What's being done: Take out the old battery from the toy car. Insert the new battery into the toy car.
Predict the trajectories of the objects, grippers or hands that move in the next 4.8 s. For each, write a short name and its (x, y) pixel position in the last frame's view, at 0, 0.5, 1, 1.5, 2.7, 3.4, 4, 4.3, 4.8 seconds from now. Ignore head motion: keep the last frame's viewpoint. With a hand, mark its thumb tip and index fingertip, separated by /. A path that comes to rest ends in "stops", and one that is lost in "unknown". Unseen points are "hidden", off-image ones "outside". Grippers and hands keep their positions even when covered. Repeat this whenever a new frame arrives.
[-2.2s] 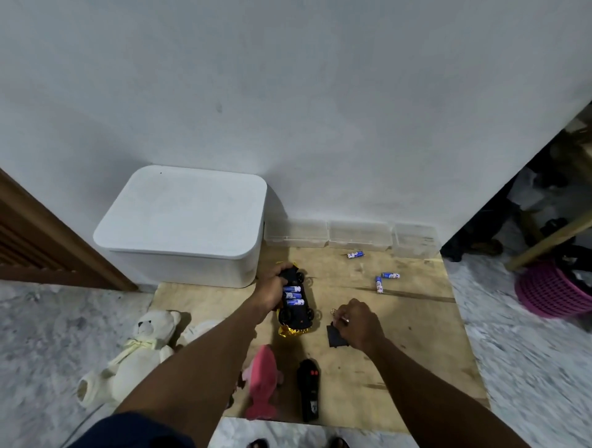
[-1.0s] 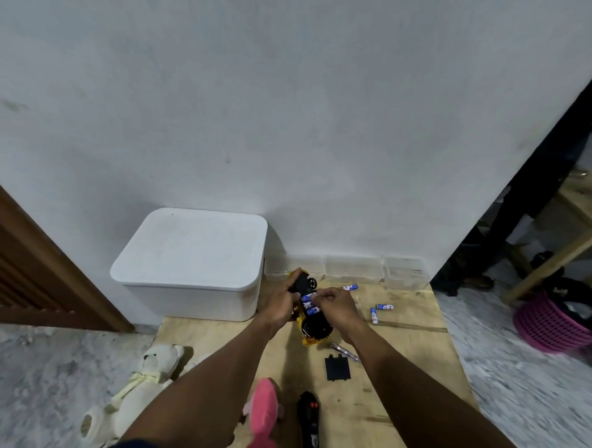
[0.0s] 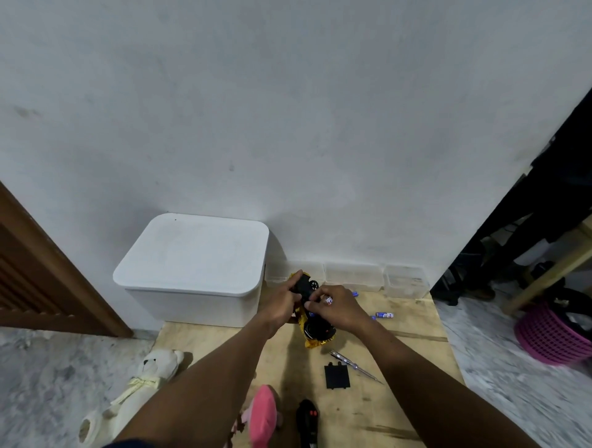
black and yellow toy car: (314, 314) (310, 313) (310, 313) (307, 305) (306, 315) (303, 345) (298, 339) stops
blue and white AA battery: (327, 299) (337, 297) (346, 294) hidden hidden hidden hidden hidden hidden
blue and white AA battery: (313, 303) (313, 300) (340, 293) hidden hidden hidden hidden hidden hidden
blue and white AA battery: (312, 312) (310, 312) (311, 313) (311, 304) (344, 294) hidden hidden hidden hidden
left hand: (294, 298)/(302, 272) (289, 300)/(295, 274) (289, 301)/(296, 274) (292, 296)/(292, 268) (295, 304)/(292, 287) (293, 333)/(293, 311) (313, 301)/(311, 284) (356, 285)/(357, 270) (395, 278)/(395, 268)
right hand: (307, 302)/(310, 301) (319, 299)/(309, 296) (340, 281)/(334, 284) (312, 297)/(313, 301) (332, 273)/(330, 281) (334, 304)/(333, 310) (356, 300)/(360, 313) (390, 300)/(393, 304) (411, 286)/(417, 271)

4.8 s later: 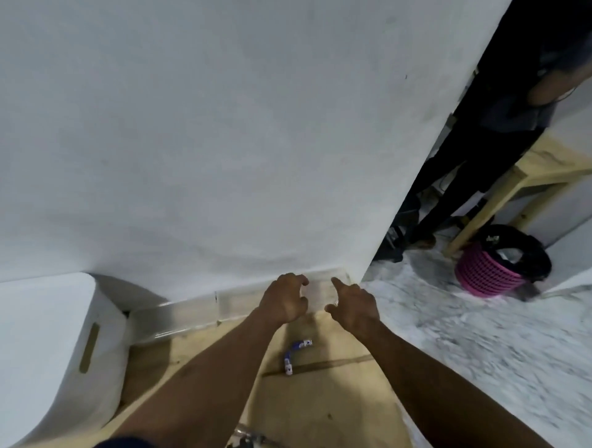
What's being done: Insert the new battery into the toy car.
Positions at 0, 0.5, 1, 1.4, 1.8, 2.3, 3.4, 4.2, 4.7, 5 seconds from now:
black and yellow toy car: (185, 418) (185, 418) (185, 418) (185, 418) (185, 418) (185, 418) (185, 418) (186, 429) (191, 401) (193, 382)
blue and white AA battery: (288, 364) (288, 364) (288, 364) (288, 364) (288, 364) (288, 364) (288, 364) (288, 369) (289, 352) (288, 352)
left hand: (304, 298)/(305, 281) (310, 300)/(306, 280) (308, 307)/(305, 278) (312, 287)/(309, 272) (311, 266)/(308, 265) (308, 272)/(309, 266) (247, 330)/(252, 312) (177, 426)/(177, 419) (174, 400)/(177, 394) (177, 383)/(178, 376)
right hand: (327, 302)/(334, 277) (321, 301)/(333, 270) (321, 296)/(334, 267) (316, 282)/(323, 267) (317, 289)/(320, 287) (316, 292)/(313, 293) (326, 315)/(321, 294) (279, 390)/(275, 371) (280, 366)/(282, 358) (280, 365)/(282, 340)

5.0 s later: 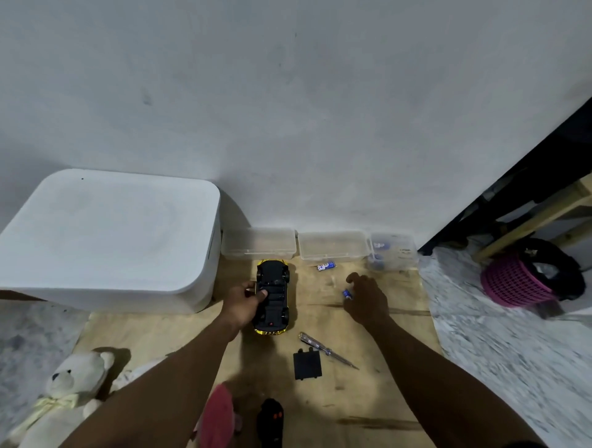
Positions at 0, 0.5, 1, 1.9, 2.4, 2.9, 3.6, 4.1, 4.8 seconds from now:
black and yellow toy car: (272, 297) (266, 299) (265, 297) (264, 299) (262, 297) (277, 294) (237, 309) (234, 314) (250, 308)
blue and white AA battery: (326, 266) (326, 266) (325, 275) (329, 287) (330, 287) hidden hidden (251, 280) (288, 276)
blue and white AA battery: (347, 295) hidden hidden hidden (341, 302) (329, 311) (310, 336) (313, 326) (316, 312)
left hand: (264, 292)/(263, 287) (258, 294)/(258, 289) (257, 293)/(256, 289) (255, 294)/(255, 288) (254, 293)/(253, 285) (266, 288)/(266, 283) (228, 302)/(225, 296) (220, 305)/(220, 302) (240, 300)/(238, 298)
right hand: (346, 300)/(348, 282) (322, 281)/(337, 263) (316, 278)/(325, 269) (323, 284)/(326, 283) (334, 283)/(335, 281) (317, 288)/(325, 284) (276, 320)/(292, 319) (250, 292)/(246, 269) (285, 283)/(286, 270)

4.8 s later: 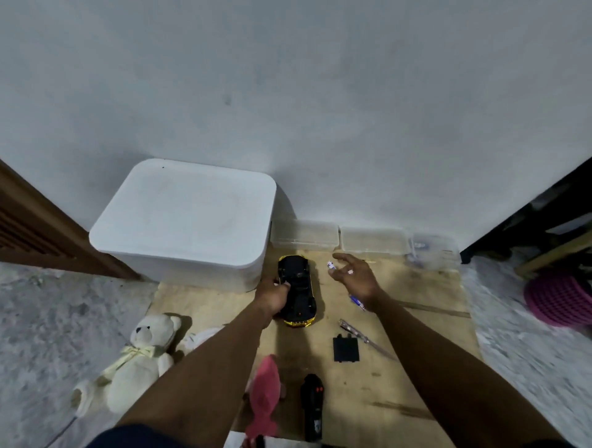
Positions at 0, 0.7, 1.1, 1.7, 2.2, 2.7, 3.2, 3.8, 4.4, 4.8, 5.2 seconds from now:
black and yellow toy car: (297, 291) (315, 271) (323, 265) (319, 269) (322, 273) (319, 276) (318, 275) (321, 273) (322, 270) (325, 273) (325, 273)
blue and white AA battery: (332, 266) (338, 257) (326, 255) (319, 259) (321, 262) (319, 266) (318, 265) (320, 261) stops
blue and white AA battery: hidden hidden hidden hidden hidden hidden (361, 271) (340, 259) (324, 258) (319, 263) (320, 265)
blue and white AA battery: (357, 302) (365, 292) (361, 294) (356, 296) (363, 292) (368, 296) (372, 292) (371, 287) hidden hidden hidden
left hand: (289, 283)/(286, 281) (305, 263)/(306, 261) (316, 264)/(309, 252) (308, 269)/(305, 252) (312, 271)/(307, 256) (309, 274)/(304, 260) (307, 273)/(302, 260) (309, 266)/(310, 263) (313, 260)/(315, 261) stops
right hand: (330, 272)/(331, 260) (337, 251)/(350, 255) (330, 248)/(344, 259) (330, 264)/(335, 260) (347, 253)/(345, 266) (363, 272)/(356, 278) (355, 280)/(353, 269) (338, 252)/(341, 245) (324, 268)/(322, 254) (325, 271)/(320, 260) (322, 268)/(319, 259)

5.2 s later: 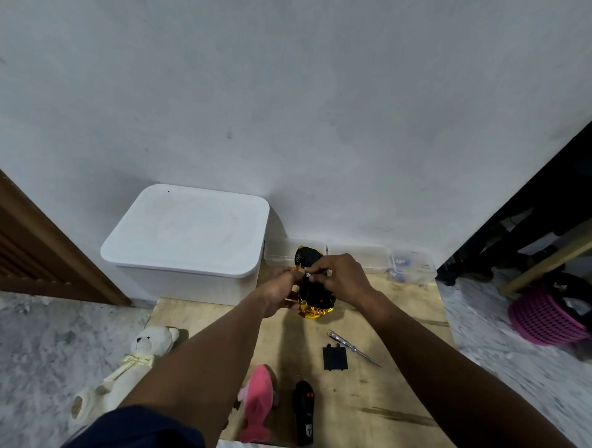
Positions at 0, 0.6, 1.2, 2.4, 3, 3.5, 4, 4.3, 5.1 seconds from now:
black and yellow toy car: (314, 283) (311, 280) (307, 280) (304, 277) (304, 277) (307, 272) (305, 275) (305, 283) (300, 297)
blue and white AA battery: (307, 268) (308, 269) (307, 270) (303, 266) (303, 266) (306, 262) (304, 264) (304, 273) (300, 288)
blue and white AA battery: (308, 274) (310, 275) (308, 276) (303, 271) (303, 272) (306, 268) (304, 270) (305, 280) (301, 294)
blue and white AA battery: hidden hidden (339, 286) (315, 273) (305, 277) (308, 274) (306, 277) (306, 286) (302, 300)
left hand: (301, 271)/(306, 276) (297, 271)/(303, 275) (295, 272)/(298, 277) (292, 270)/(299, 272) (291, 271)/(299, 271) (294, 266)/(301, 267) (291, 270)/(301, 269) (291, 279)/(300, 276) (287, 292)/(295, 290)
right hand: (310, 277)/(308, 269) (319, 270)/(314, 262) (337, 283)/(345, 267) (313, 272)/(324, 269) (313, 275)/(317, 276) (315, 274)/(318, 273) (337, 300)/(332, 293) (334, 362)/(334, 333) (339, 357)/(340, 346)

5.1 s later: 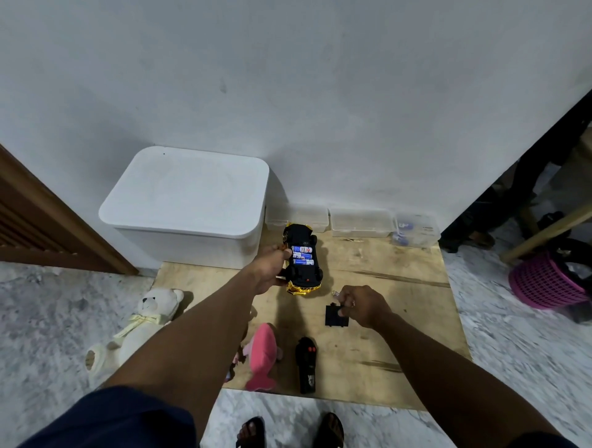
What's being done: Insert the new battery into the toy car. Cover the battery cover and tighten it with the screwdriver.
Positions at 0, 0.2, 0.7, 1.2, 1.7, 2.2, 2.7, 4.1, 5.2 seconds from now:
black and yellow toy car: (302, 259) (300, 259) (305, 254) (311, 247) (313, 245) (316, 241) (306, 254) (297, 264) (301, 249)
black battery cover: (336, 316) (339, 314) (330, 233) (312, 238) (313, 240) (317, 238) (308, 250) (298, 261) (302, 246)
clear-handled screwdriver: (338, 297) (338, 297) (338, 297) (338, 297) (338, 297) (338, 297) (338, 297) hidden (374, 302)
left hand: (289, 253)/(296, 252) (286, 254)/(294, 252) (290, 248)/(300, 244) (295, 243)/(305, 240) (296, 241)/(305, 238) (310, 232)/(312, 234) (302, 245)/(301, 247) (293, 255)/(293, 256) (296, 239)/(296, 238)
right hand: (341, 315)/(341, 306) (344, 306)/(344, 304) (342, 229)/(335, 222) (322, 237)/(315, 231) (318, 236)/(312, 229) (319, 233)/(328, 216) (347, 317)/(347, 295) (341, 300)/(338, 297) (312, 234)/(310, 230)

